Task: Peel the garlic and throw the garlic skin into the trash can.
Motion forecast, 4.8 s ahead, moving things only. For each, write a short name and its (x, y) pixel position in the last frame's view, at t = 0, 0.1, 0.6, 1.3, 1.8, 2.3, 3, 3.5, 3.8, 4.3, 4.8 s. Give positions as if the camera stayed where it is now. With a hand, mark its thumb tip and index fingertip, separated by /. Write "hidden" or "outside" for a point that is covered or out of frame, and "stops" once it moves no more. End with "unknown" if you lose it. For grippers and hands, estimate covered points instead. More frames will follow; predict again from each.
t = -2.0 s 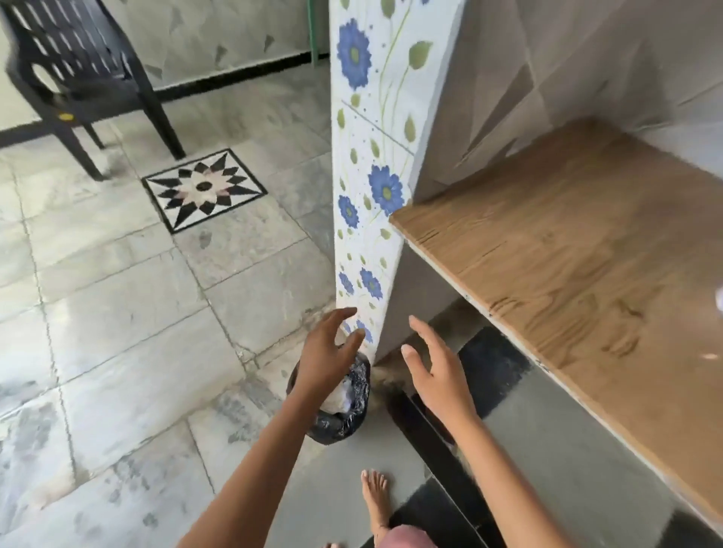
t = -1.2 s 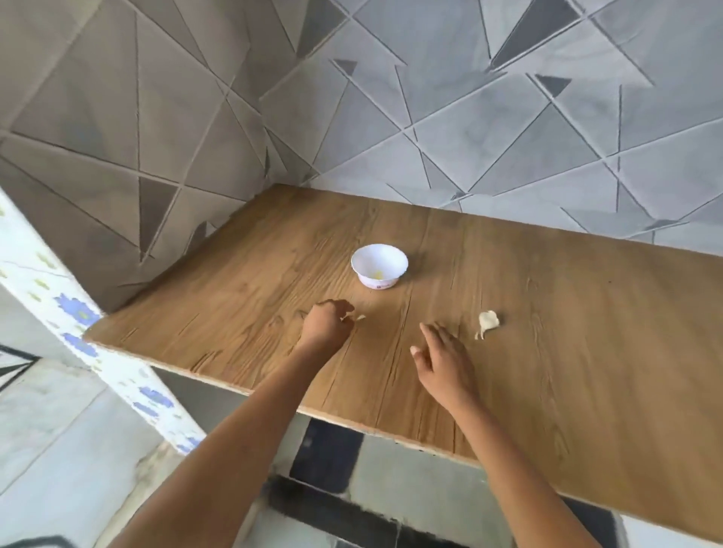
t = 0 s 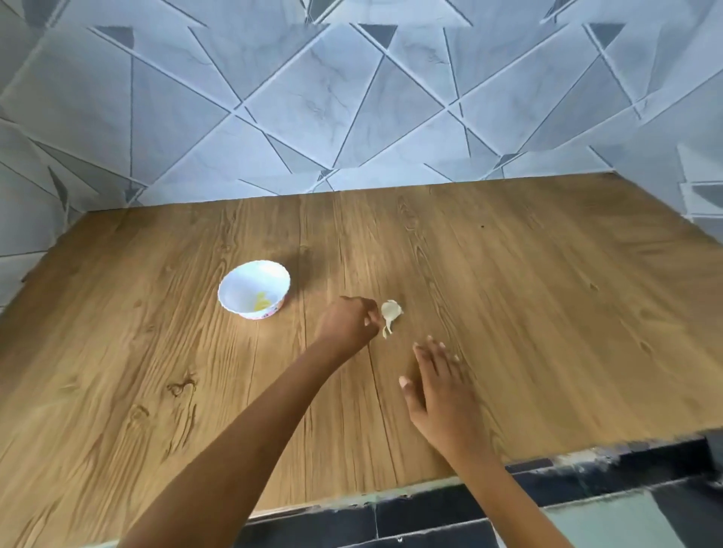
small garlic clove: hidden hidden (341, 338) (312, 397) (315, 390) (317, 382) stops
left hand: (373, 323)/(378, 325) (382, 326)/(385, 327) (342, 345)/(349, 340) (299, 389)/(316, 388) (310, 388)/(311, 388) (311, 384)/(315, 383) (313, 381)/(318, 382) (309, 378)/(315, 383) (300, 387)/(308, 383) (312, 377)/(314, 382) (313, 378)/(318, 383)
right hand: (405, 377)/(418, 353) (408, 378)/(419, 356) (391, 380)/(398, 352) (350, 387)/(355, 358) (349, 387)/(353, 361) (324, 383)/(322, 389) (319, 384)/(314, 391) (320, 381)/(315, 388) (322, 382)/(317, 382) stops

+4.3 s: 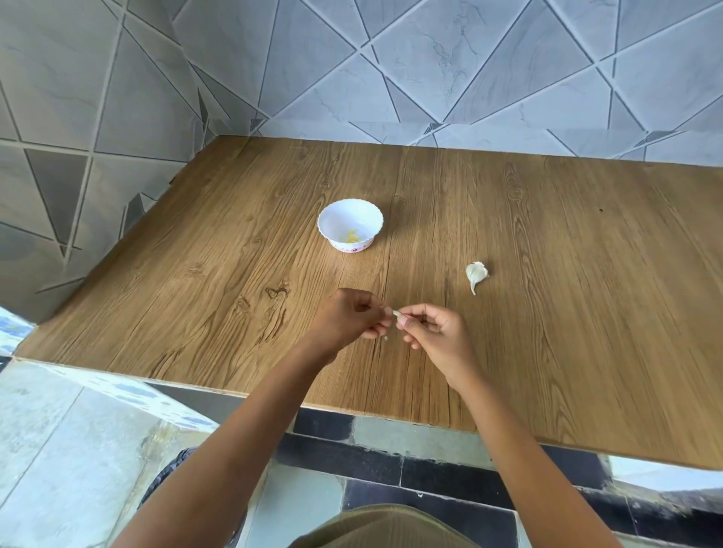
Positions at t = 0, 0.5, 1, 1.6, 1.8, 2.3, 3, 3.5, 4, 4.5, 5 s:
small garlic clove: (396, 314) (396, 315) (392, 311) (391, 315) (386, 312) (380, 317) (354, 296) (350, 295) stops
papery garlic skin flakes: hidden hidden hidden hidden (397, 317) (391, 324) (383, 333) (386, 332) (407, 333) (431, 335) (438, 336)
left hand: (390, 310)/(390, 316) (391, 311)/(394, 317) (385, 308)/(389, 312) (385, 312)/(389, 317) (380, 309)/(384, 312) (374, 318)/(378, 315) (349, 300)/(351, 298) (350, 304)/(365, 300) (385, 328)/(392, 332) (418, 327)/(441, 330) (399, 313)/(411, 314)
right hand: (399, 319)/(396, 315) (400, 322)/(394, 319) (394, 315)/(390, 311) (393, 317)/(389, 319) (401, 314)/(399, 326) (380, 322)/(381, 317) (386, 333)/(394, 331) (408, 339)/(419, 317) (421, 328)/(426, 303) (438, 301)/(416, 296) (440, 299)/(415, 289)

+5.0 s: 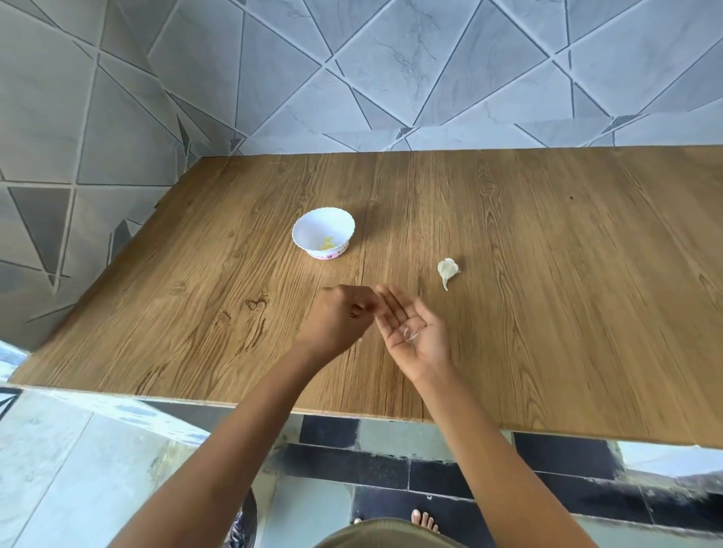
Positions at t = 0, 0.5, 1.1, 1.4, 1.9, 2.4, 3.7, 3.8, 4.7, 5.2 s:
papery garlic skin flakes: (410, 333) (420, 338) (402, 329) (382, 328) (222, 405) (114, 491) hidden hidden hidden hidden
left hand: (368, 314)/(380, 313) (363, 319)/(359, 322) (392, 314)/(392, 308) (342, 311)/(348, 299) (134, 461)/(124, 442) outside/(38, 536) (190, 519)/(193, 512) (183, 520)/(177, 517) (106, 452)/(106, 416) (310, 306)/(322, 290)
right hand: (409, 297)/(383, 289) (422, 301)/(395, 289) (403, 296)/(377, 284) (383, 289)/(354, 280) (196, 370)/(160, 382) (96, 466)/(64, 479) (190, 480)/(190, 494) (187, 482)/(190, 494) (167, 441)/(200, 392) (375, 322)/(387, 298)

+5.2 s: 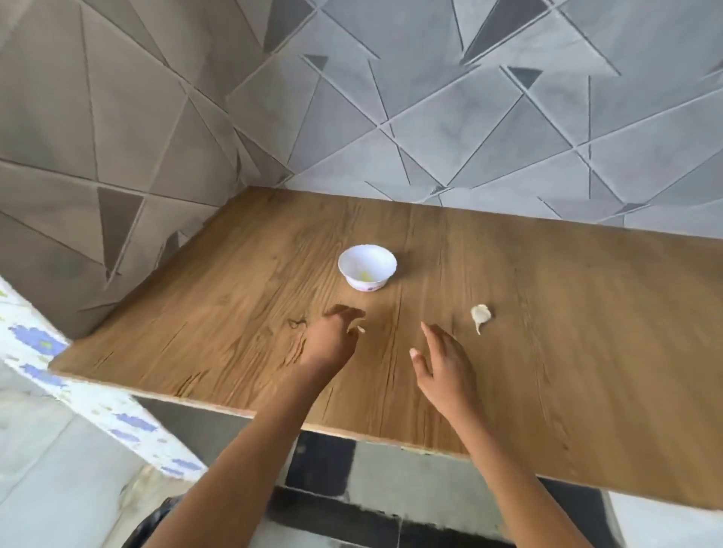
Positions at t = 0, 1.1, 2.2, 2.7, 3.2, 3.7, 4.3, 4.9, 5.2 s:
curved garlic clove: hidden hidden hidden (450, 304) (455, 305) (455, 314) (455, 314) (451, 318) (435, 317)
left hand: (352, 331)/(363, 318) (413, 283)/(416, 287) (472, 314)/(472, 312) (448, 303)/(451, 303) (453, 306)/(456, 304) (449, 314)/(454, 315) (447, 314)/(450, 315) (442, 314)/(444, 316) (433, 315)/(437, 314)
right hand: (413, 355)/(424, 334) (432, 348)/(434, 327) (479, 317)/(475, 310) (477, 303)/(474, 302) (458, 309)/(455, 302) (455, 316)/(456, 314) (453, 312)/(452, 311) (448, 316)/(445, 322) (432, 321)/(434, 316)

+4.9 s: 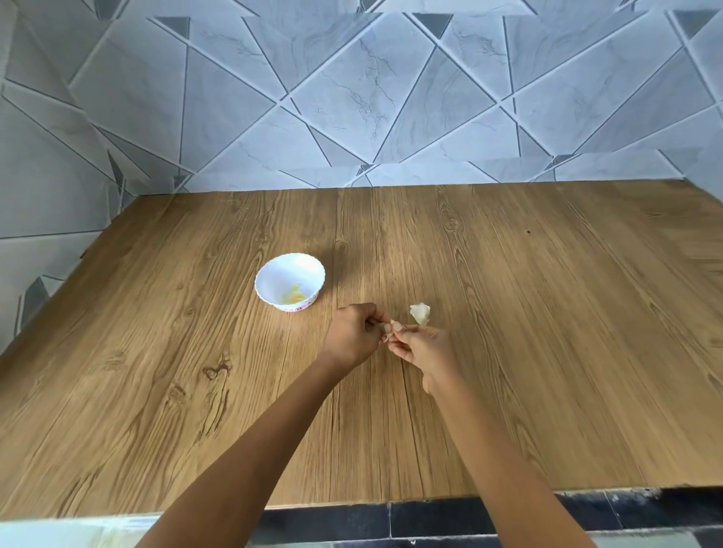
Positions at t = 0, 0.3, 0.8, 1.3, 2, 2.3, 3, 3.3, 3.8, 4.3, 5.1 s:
curved garlic clove: (394, 328) (375, 335) (354, 385) (373, 371) (375, 359) (407, 336) (433, 329) (416, 344) (357, 386) (355, 393) (364, 378)
left hand: (384, 325)/(387, 327) (372, 333)/(377, 330) (345, 383)/(351, 381) (371, 370)/(371, 365) (363, 358)/(366, 356) (397, 333)/(400, 330) (401, 317)/(401, 316) (389, 314)/(394, 311) (358, 386)/(358, 379) (351, 389)/(353, 393) (361, 375)/(361, 380)
right hand: (391, 326)/(388, 334) (371, 343)/(373, 336) (352, 389)/(353, 382) (370, 375)/(370, 374) (371, 364)/(371, 355) (408, 344)/(407, 340) (428, 328)/(431, 328) (412, 345)/(415, 345) (357, 386)/(355, 390) (375, 396)/(387, 365) (361, 382)/(360, 389)

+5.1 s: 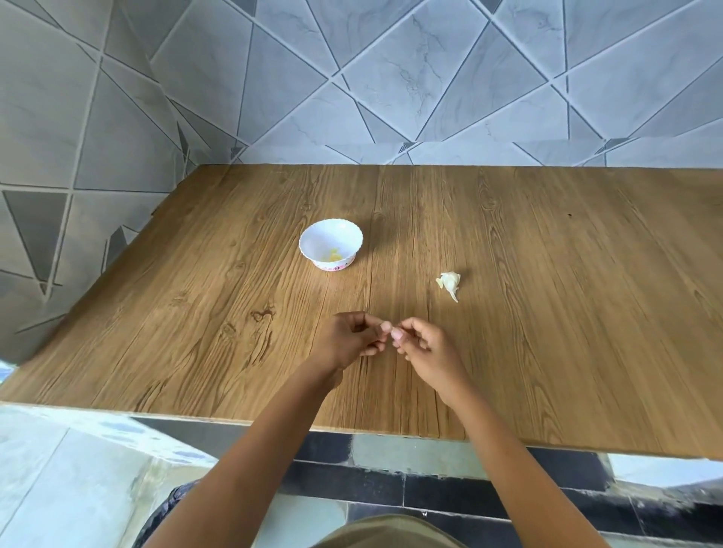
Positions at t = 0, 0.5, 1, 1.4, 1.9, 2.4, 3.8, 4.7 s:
thin garlic skin strips: hidden hidden hidden hidden hidden hidden (372, 341) (385, 367)
left hand: (390, 326)/(390, 331) (374, 323)/(377, 331) (396, 330)/(394, 331) (392, 326)/(392, 338) (384, 337)/(387, 332) (378, 338)/(380, 331) (365, 330)/(370, 329) (377, 329)/(383, 323)
right hand: (390, 332)/(388, 339) (397, 332)/(390, 339) (396, 336)/(397, 344) (412, 329)/(405, 339) (392, 339)/(387, 345) (383, 332)/(381, 330) (392, 330)/(394, 318) (390, 328)/(384, 329)

